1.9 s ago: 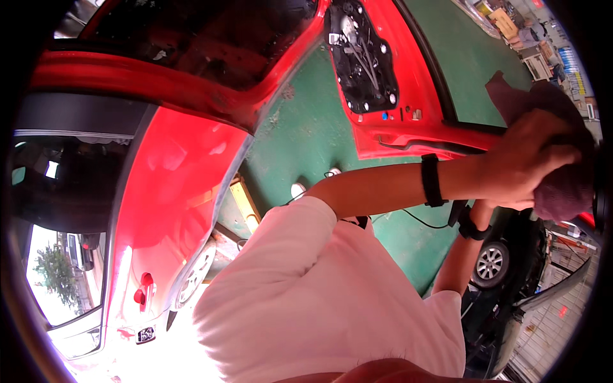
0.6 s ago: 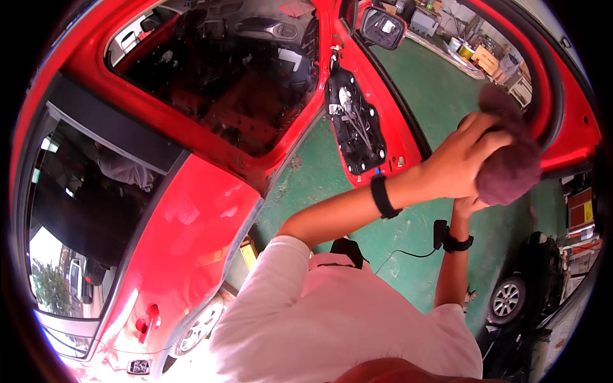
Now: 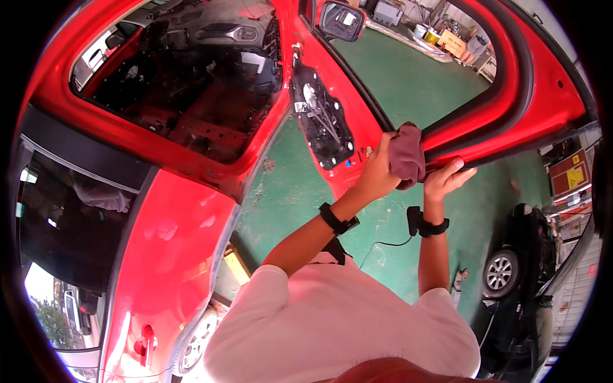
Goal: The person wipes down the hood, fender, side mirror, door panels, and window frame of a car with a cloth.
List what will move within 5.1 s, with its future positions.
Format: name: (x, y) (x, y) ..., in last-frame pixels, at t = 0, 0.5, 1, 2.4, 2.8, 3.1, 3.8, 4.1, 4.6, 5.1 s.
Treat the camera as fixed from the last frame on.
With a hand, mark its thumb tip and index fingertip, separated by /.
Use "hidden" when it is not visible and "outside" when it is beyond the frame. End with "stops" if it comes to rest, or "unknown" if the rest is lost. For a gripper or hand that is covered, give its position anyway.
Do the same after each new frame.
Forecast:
maroon cloth: (406, 155) (477, 204) outside outside outside (533, 33) (580, 140) (485, 139) (492, 192) (508, 180)
red front car door: (362, 115) (370, 121) (366, 113) (371, 118) (381, 125) (387, 137) (371, 106) (379, 125) (392, 139) (404, 166)
left hand: (409, 168)/(398, 134) (457, 173)/(466, 141) outside unknown
right hand: (458, 160)/(463, 154) (454, 162)/(465, 157) (457, 158)/(464, 152) (457, 160)/(461, 156) (452, 155)/(451, 154) (447, 152)/(446, 149) (432, 170)/(444, 153) (419, 191)/(427, 172) (423, 209)/(439, 186) (464, 172)/(481, 154)

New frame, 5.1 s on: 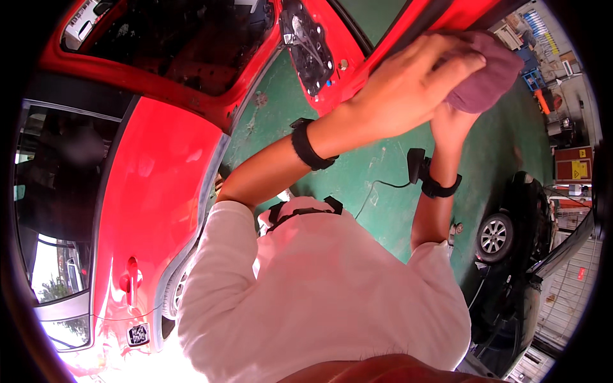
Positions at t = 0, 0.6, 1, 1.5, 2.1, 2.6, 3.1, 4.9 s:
maroon cloth: (484, 72) (402, 106) (474, 83) (398, 111) (391, 107) (390, 105) (382, 111) (347, 129)
red front car door: (350, 48) (345, 44) (308, 25) (330, 28) (330, 23) (307, 3) outside (334, 15)
left hand: (437, 88)/(479, 66) (389, 126)/(385, 97) (437, 130)/(450, 74) (385, 140)/(381, 102) (358, 111)/(357, 101) (361, 99)/(362, 93) (295, 53)/(299, 47) (361, 48)/(354, 42)
right hand: (437, 74)/(455, 56) (397, 110)/(408, 99) (446, 80)/(466, 65) (401, 113)/(421, 103) (400, 110)/(432, 113) (389, 92)/(431, 98) (344, 71)/(371, 56) (341, 126)/(365, 119)

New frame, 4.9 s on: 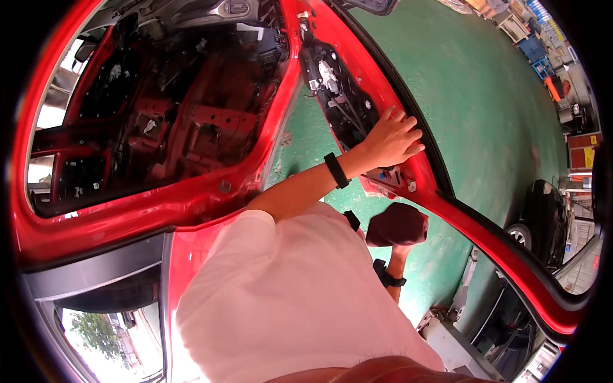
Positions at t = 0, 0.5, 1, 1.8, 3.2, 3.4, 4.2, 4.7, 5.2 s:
maroon cloth: (397, 226) (434, 205) (445, 199) (427, 113) (421, 138) (416, 144) (412, 217) (451, 252) (450, 268)
red front car door: (391, 101) (386, 94) (380, 88) (374, 74) (394, 107) stops
left hand: (421, 149)/(413, 138) (420, 147)/(402, 132) (402, 108)/(389, 95) (397, 147)/(409, 90) (375, 150)/(395, 135) (354, 164)/(367, 160) (323, 124)/(330, 104) (338, 110)/(344, 88) (333, 119)/(339, 97)
right hand: (392, 225)/(414, 213) (423, 210)/(452, 216) (439, 200)/(463, 213) (401, 108)/(413, 100) (403, 153)/(406, 128) (408, 157)/(409, 134) (406, 231)/(410, 217) (451, 258)/(453, 250) (471, 281)/(475, 283)

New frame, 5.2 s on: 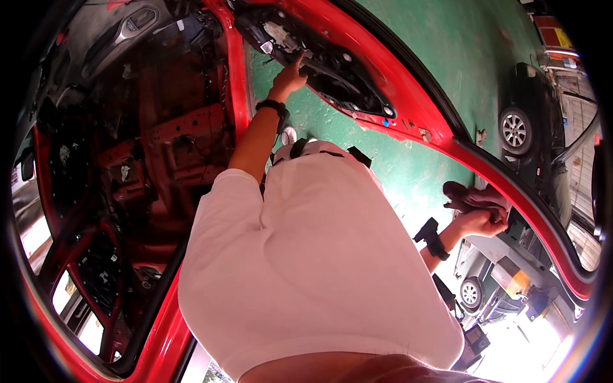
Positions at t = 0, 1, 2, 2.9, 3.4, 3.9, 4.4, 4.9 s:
maroon cloth: (477, 198) (491, 202) (493, 203) (473, 179) (502, 210) (500, 191) (468, 135) (456, 116)
red front car door: (402, 77) (419, 88) (425, 77) (392, 71) (402, 90) (409, 153) (393, 81) (377, 51)
left hand: (305, 75)/(302, 50) (307, 61)/(306, 59) (300, 41)/(295, 49) (424, 117)/(428, 98) (414, 119)/(426, 89) (393, 172)/(398, 155) (420, 202)/(425, 182) (433, 189)/(438, 176)
right hand: (498, 209)/(502, 208) (519, 209)/(517, 180) (525, 208)/(523, 189) (495, 168)/(498, 141) (522, 210)/(535, 174) (525, 195)/(524, 164) (503, 125)/(492, 108) (455, 97)/(450, 88)

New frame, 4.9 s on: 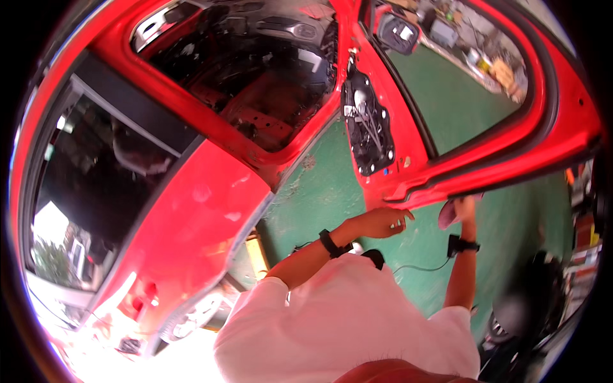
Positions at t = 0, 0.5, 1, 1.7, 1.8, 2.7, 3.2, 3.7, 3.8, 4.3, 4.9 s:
maroon cloth: (450, 213) (423, 136) (425, 133) (391, 122) (381, 118) (275, 87) (256, 77) (293, 55) (296, 51) (252, 94) (302, 71)
red front car door: (404, 124) (395, 105) (401, 104) (348, 113) (333, 99) (306, 96) (290, 108) stops
left hand: (400, 229)/(409, 219) (495, 229)/(500, 226) (486, 182)/(491, 167) (392, 153)/(388, 139) (376, 150)/(367, 132) (270, 136)/(264, 127) (246, 115)/(240, 113) (243, 110)/(234, 108) (242, 110)/(233, 110) (236, 113)/(228, 110) (226, 136)/(215, 131)
right hand: (453, 193)/(452, 185) (460, 180)/(457, 174) (457, 161)/(452, 155) (373, 141)/(368, 134) (365, 131)/(359, 125) (275, 86)/(277, 84) (256, 79)/(259, 77) (293, 53)/(296, 52) (295, 52)/(298, 50) (249, 102)/(248, 95) (311, 83)/(301, 73)

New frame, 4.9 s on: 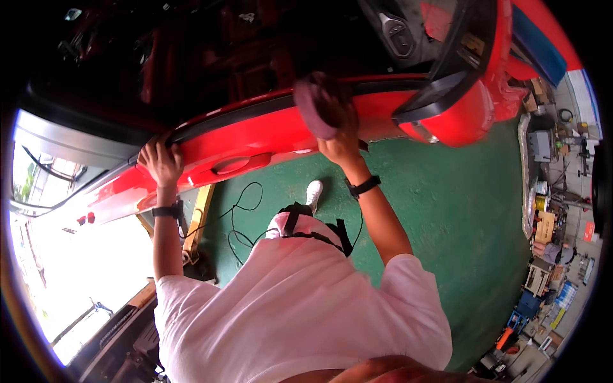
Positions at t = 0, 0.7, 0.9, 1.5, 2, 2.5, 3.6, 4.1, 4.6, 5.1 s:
maroon cloth: (319, 105) (388, 148) (410, 137) (465, 99) (498, 35) outside (503, 22) outside outside outside
left hand: (173, 144)/(165, 131) (263, 123)/(246, 106) (307, 110)/(294, 93) (437, 100)/(444, 84) (459, 93)/(456, 81) (459, 95)/(458, 84) (457, 96)/(457, 86) (460, 98)/(458, 86) (456, 103)/(459, 89) (447, 26)/outside
right hand: (316, 129)/(313, 108) (383, 137)/(377, 125) (409, 134)/(406, 124) (454, 100)/(460, 87) (489, 27)/(494, 11) outside (506, 4)/outside unknown

